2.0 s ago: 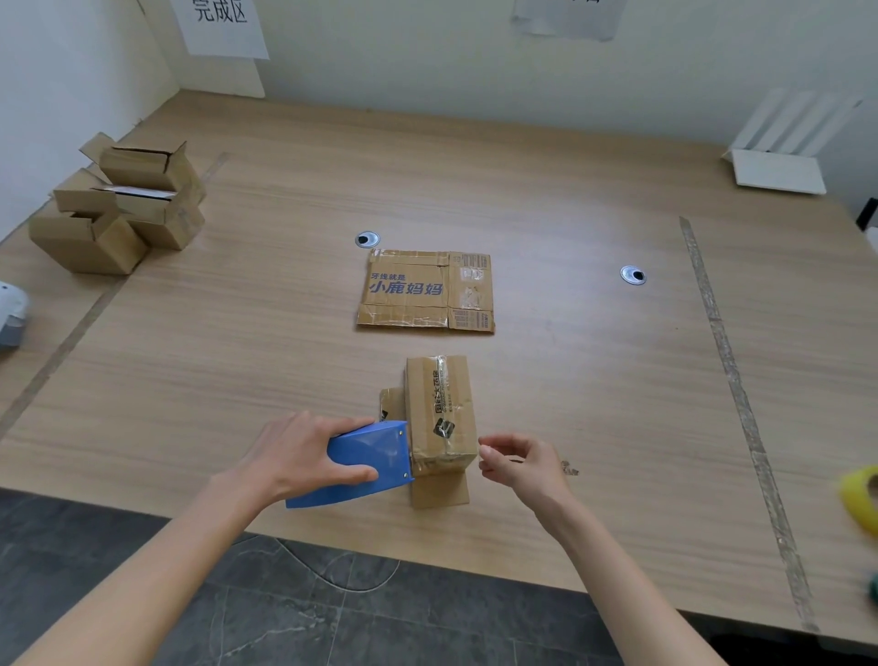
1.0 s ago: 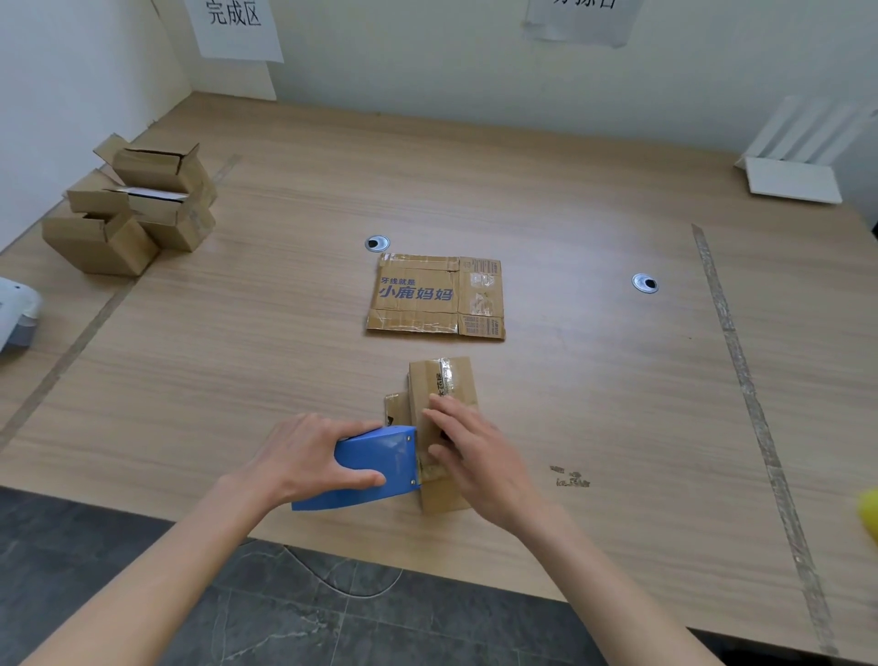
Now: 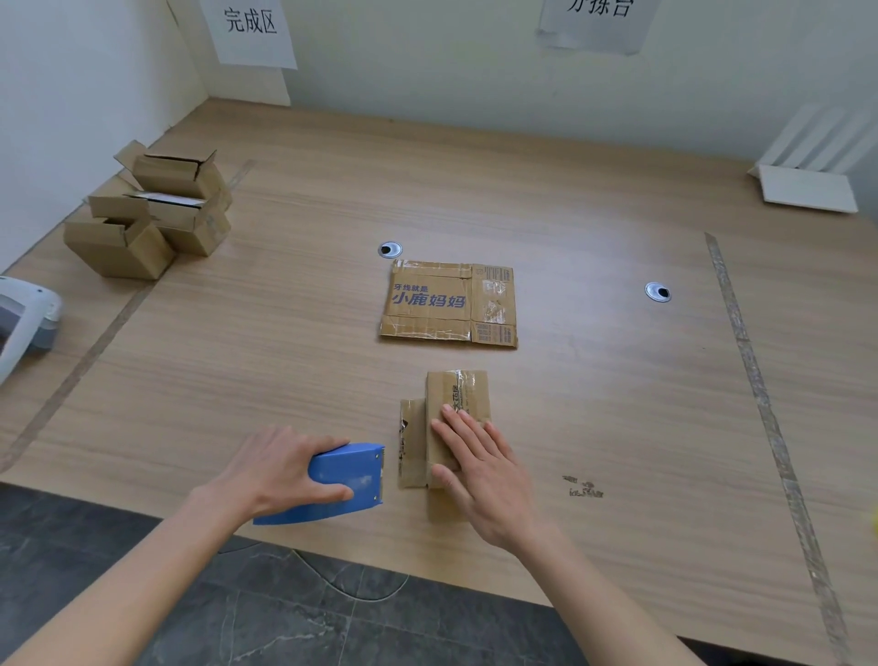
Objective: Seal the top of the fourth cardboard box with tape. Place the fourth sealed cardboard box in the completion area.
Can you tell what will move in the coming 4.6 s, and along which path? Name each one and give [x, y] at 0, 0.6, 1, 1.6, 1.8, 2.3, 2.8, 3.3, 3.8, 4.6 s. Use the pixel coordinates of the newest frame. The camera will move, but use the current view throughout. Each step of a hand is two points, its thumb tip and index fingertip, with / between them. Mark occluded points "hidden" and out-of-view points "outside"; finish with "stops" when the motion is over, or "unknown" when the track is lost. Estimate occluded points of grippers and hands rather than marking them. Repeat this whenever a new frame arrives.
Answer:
blue tape dispenser with yellowish roll: [327, 483] [372, 469] [343, 475] [327, 484] [324, 480] [338, 482] [339, 472] [348, 472] [313, 469] [309, 476]
left hand: [346, 487]/[353, 436] [401, 469]/[373, 452] [372, 476]/[365, 442] [358, 485]/[353, 433] [357, 480]/[351, 427] [368, 481]/[363, 428] [362, 472]/[359, 420] [367, 485]/[364, 438] [340, 486]/[335, 446] [452, 399]/[425, 359]
right hand: [436, 461]/[436, 416] [434, 461]/[437, 414] [425, 464]/[434, 415] [425, 478]/[430, 432] [398, 498]/[421, 424] [433, 471]/[426, 452] [481, 465]/[459, 418] [480, 470]/[460, 428] [485, 467]/[462, 425] [478, 412]/[499, 379]

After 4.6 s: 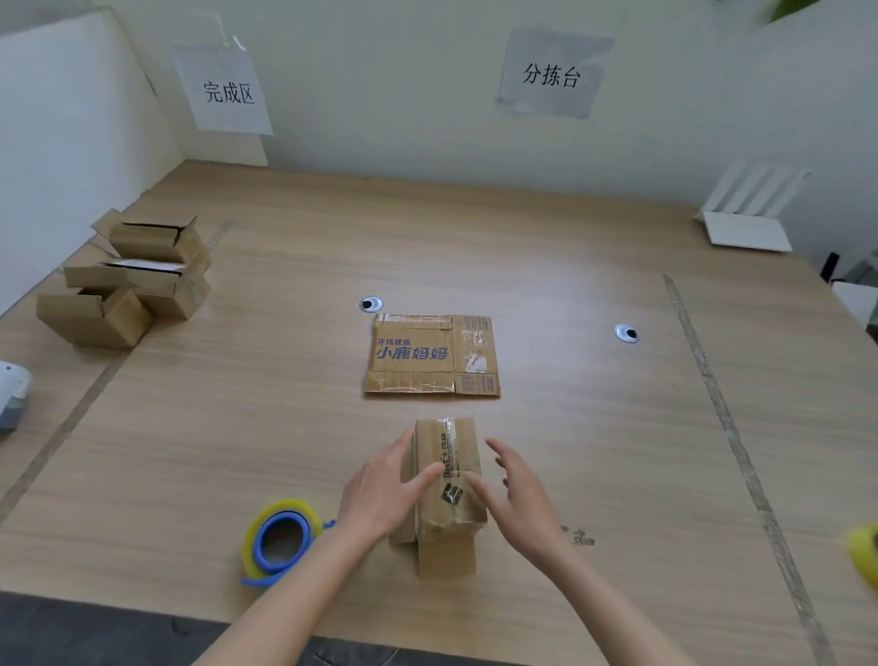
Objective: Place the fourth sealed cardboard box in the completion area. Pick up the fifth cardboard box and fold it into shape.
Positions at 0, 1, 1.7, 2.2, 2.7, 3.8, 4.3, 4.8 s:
small cardboard box with black print and white label: [447, 483] [470, 272] [190, 240] [166, 293] [172, 374] [165, 374] [121, 349] [117, 352]
left hand: [443, 462]/[414, 421] [473, 265]/[469, 240] outside outside [35, 345]/[21, 329] [33, 353]/[24, 334] outside [194, 287]/[186, 207]
right hand: [469, 473]/[487, 436] [546, 268]/[554, 262] [54, 170]/[86, 110] [27, 262]/[19, 244] [90, 343]/[108, 329] [67, 351]/[101, 332] [126, 338]/[171, 302] [290, 330]/[355, 253]

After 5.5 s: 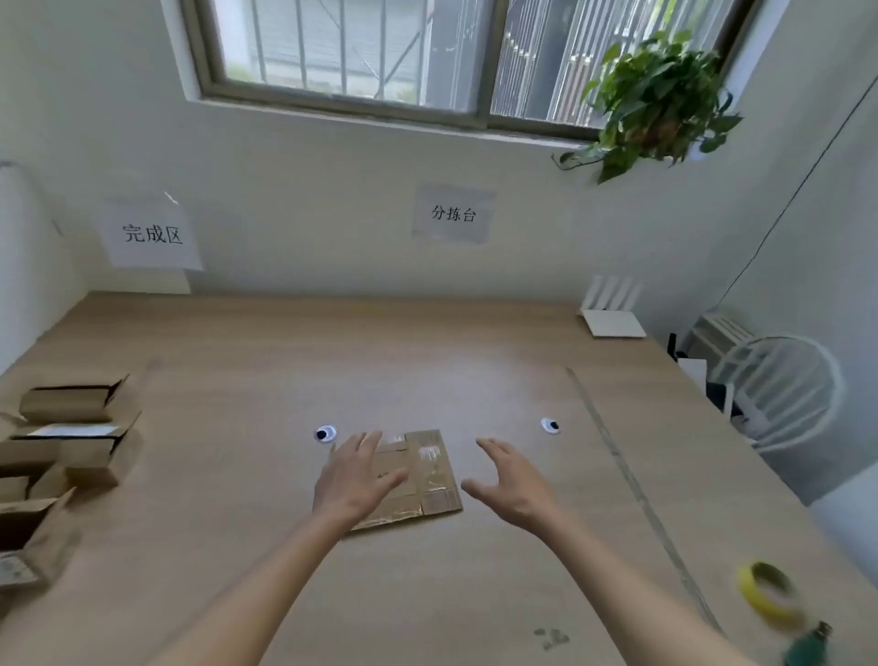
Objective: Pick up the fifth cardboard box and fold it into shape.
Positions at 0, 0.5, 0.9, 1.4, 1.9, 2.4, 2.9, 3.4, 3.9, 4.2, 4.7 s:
cardboard box with blue Chinese lettering: [409, 479] [394, 478] [395, 483] [410, 473] [450, 493] [462, 546] [461, 557] [458, 561] [457, 556] stops
left hand: [406, 466]/[379, 428] [381, 482]/[348, 456] [385, 484]/[344, 465] [405, 469]/[358, 448] [438, 483]/[406, 457] [454, 569]/[433, 531] [444, 554]/[423, 532] [439, 551]/[423, 517] [439, 555]/[435, 531] [439, 564]/[431, 531] [436, 584]/[433, 533]
right hand: [465, 477]/[480, 435] [427, 487]/[445, 458] [412, 480]/[437, 450] [434, 470]/[456, 434] [481, 513]/[488, 463] [516, 531]/[505, 511] [514, 535]/[498, 528] [502, 557]/[497, 533] [499, 559]/[493, 526] [493, 555]/[484, 532] [487, 571]/[484, 536]

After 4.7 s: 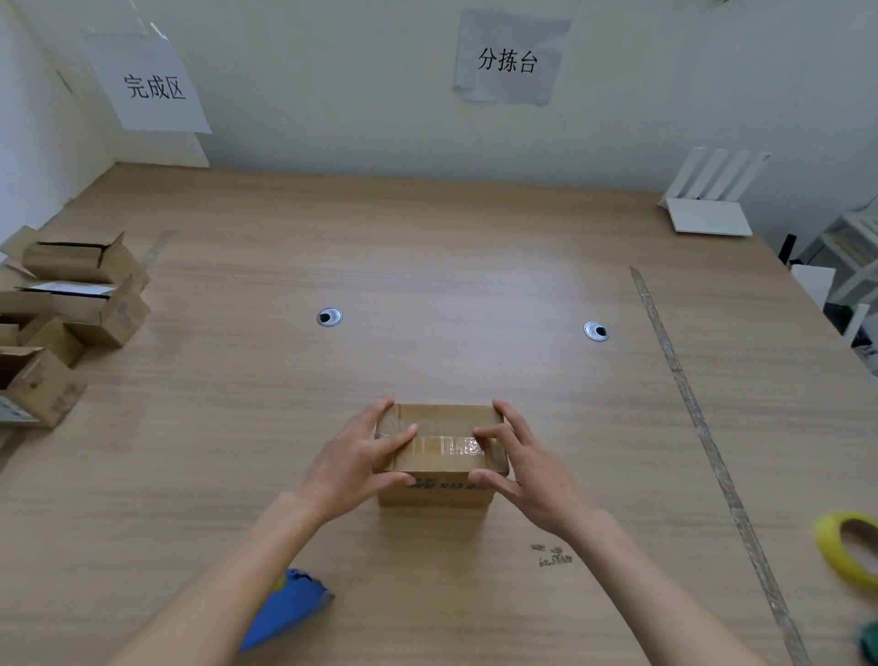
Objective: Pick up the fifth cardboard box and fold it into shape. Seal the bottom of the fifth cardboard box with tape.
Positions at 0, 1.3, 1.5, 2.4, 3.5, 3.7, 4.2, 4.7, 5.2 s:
blue tape dispenser with yellowish roll: [284, 607] [284, 607] [250, 623] [222, 554] [383, 485] [387, 465] [348, 445] [356, 461] [345, 464]
left hand: [409, 479]/[413, 424] [330, 550]/[327, 483] [311, 608]/[302, 544] [288, 518]/[297, 453] [357, 468]/[385, 414] [362, 450]/[385, 397] [331, 443]/[351, 396] [340, 454]/[362, 403] [322, 456]/[345, 420]
right hand: [469, 473]/[475, 435] [466, 467]/[470, 424] [462, 469]/[467, 426] [451, 456]/[424, 456] [426, 439]/[420, 446] [429, 433]/[424, 444] [466, 421]/[460, 431] [481, 425]/[475, 452] [497, 417]/[489, 430]

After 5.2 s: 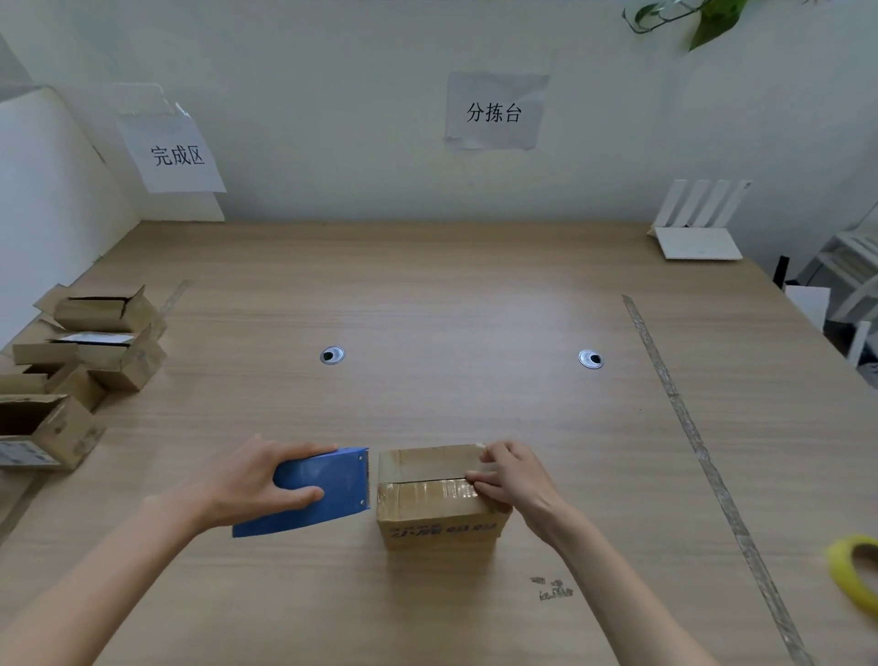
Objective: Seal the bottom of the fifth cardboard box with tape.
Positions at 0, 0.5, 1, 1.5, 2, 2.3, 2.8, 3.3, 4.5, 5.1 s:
cardboard box with blue Chinese lettering: [439, 496] [447, 496] [447, 494] [447, 496] [452, 501] [454, 503] [451, 504] [454, 503] stops
blue tape dispenser with yellowish roll: [310, 490] [321, 487] [325, 487] [312, 479] [311, 494] [301, 500] [305, 512] [314, 513] [326, 504] [330, 506]
left hand: [316, 490]/[338, 455] [331, 487]/[355, 452] [333, 485]/[361, 448] [327, 472]/[347, 434] [325, 490]/[350, 452] [310, 496]/[343, 455] [317, 507]/[344, 467] [326, 510]/[350, 469] [335, 500]/[359, 463] [340, 502]/[368, 463]
right hand: [486, 448]/[480, 460] [488, 452]/[494, 465] [501, 455]/[509, 469] [509, 457]/[510, 467] [517, 464]/[520, 473] [517, 458]/[515, 468] [514, 459]/[519, 471] [522, 476]/[525, 478] [521, 487]/[528, 492] [522, 495]/[522, 495]

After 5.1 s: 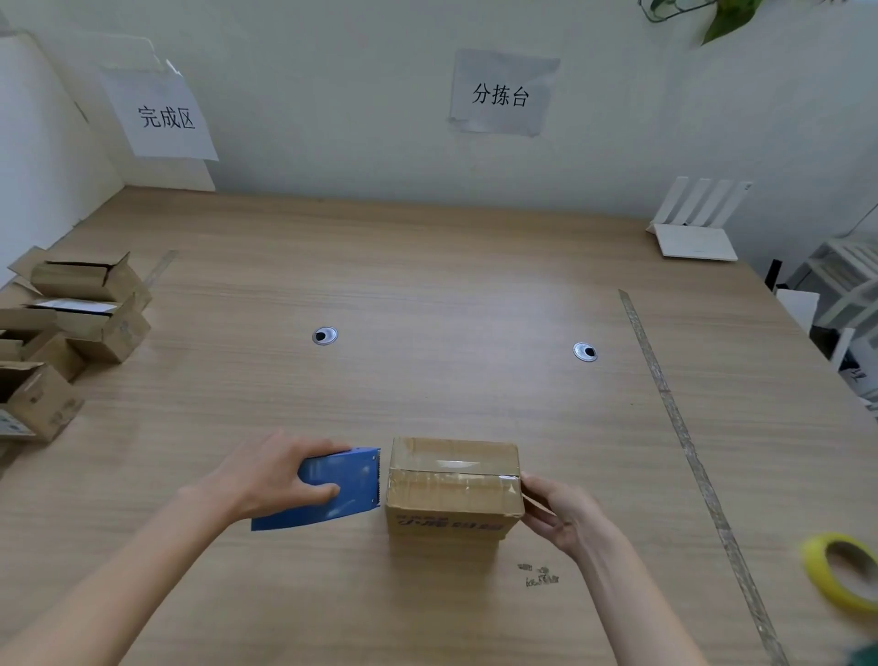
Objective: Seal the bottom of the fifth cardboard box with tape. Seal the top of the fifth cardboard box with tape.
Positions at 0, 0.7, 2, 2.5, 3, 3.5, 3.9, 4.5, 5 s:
cardboard box with blue Chinese lettering: [453, 488] [444, 485] [443, 481] [447, 481] [432, 485] [396, 466] [389, 465] [371, 491] [371, 491]
blue tape dispenser with yellowish roll: [324, 488] [307, 490] [264, 520] [266, 489] [267, 488] [267, 486] [257, 498] [224, 464] [238, 468]
left hand: [334, 485]/[363, 446] [317, 484]/[342, 442] [279, 513]/[298, 474] [270, 499]/[290, 449] [269, 489]/[287, 442] [268, 484]/[285, 435] [258, 499]/[275, 446] [220, 469]/[251, 399] [236, 479]/[272, 400]
right hand: [516, 483]/[515, 484] [380, 470]/[395, 422] [378, 474]/[389, 431] [366, 458]/[389, 430] [468, 520]/[442, 454] [399, 499]/[426, 445] [378, 487]/[414, 443] [294, 436]/[278, 421] [330, 437]/[318, 444]

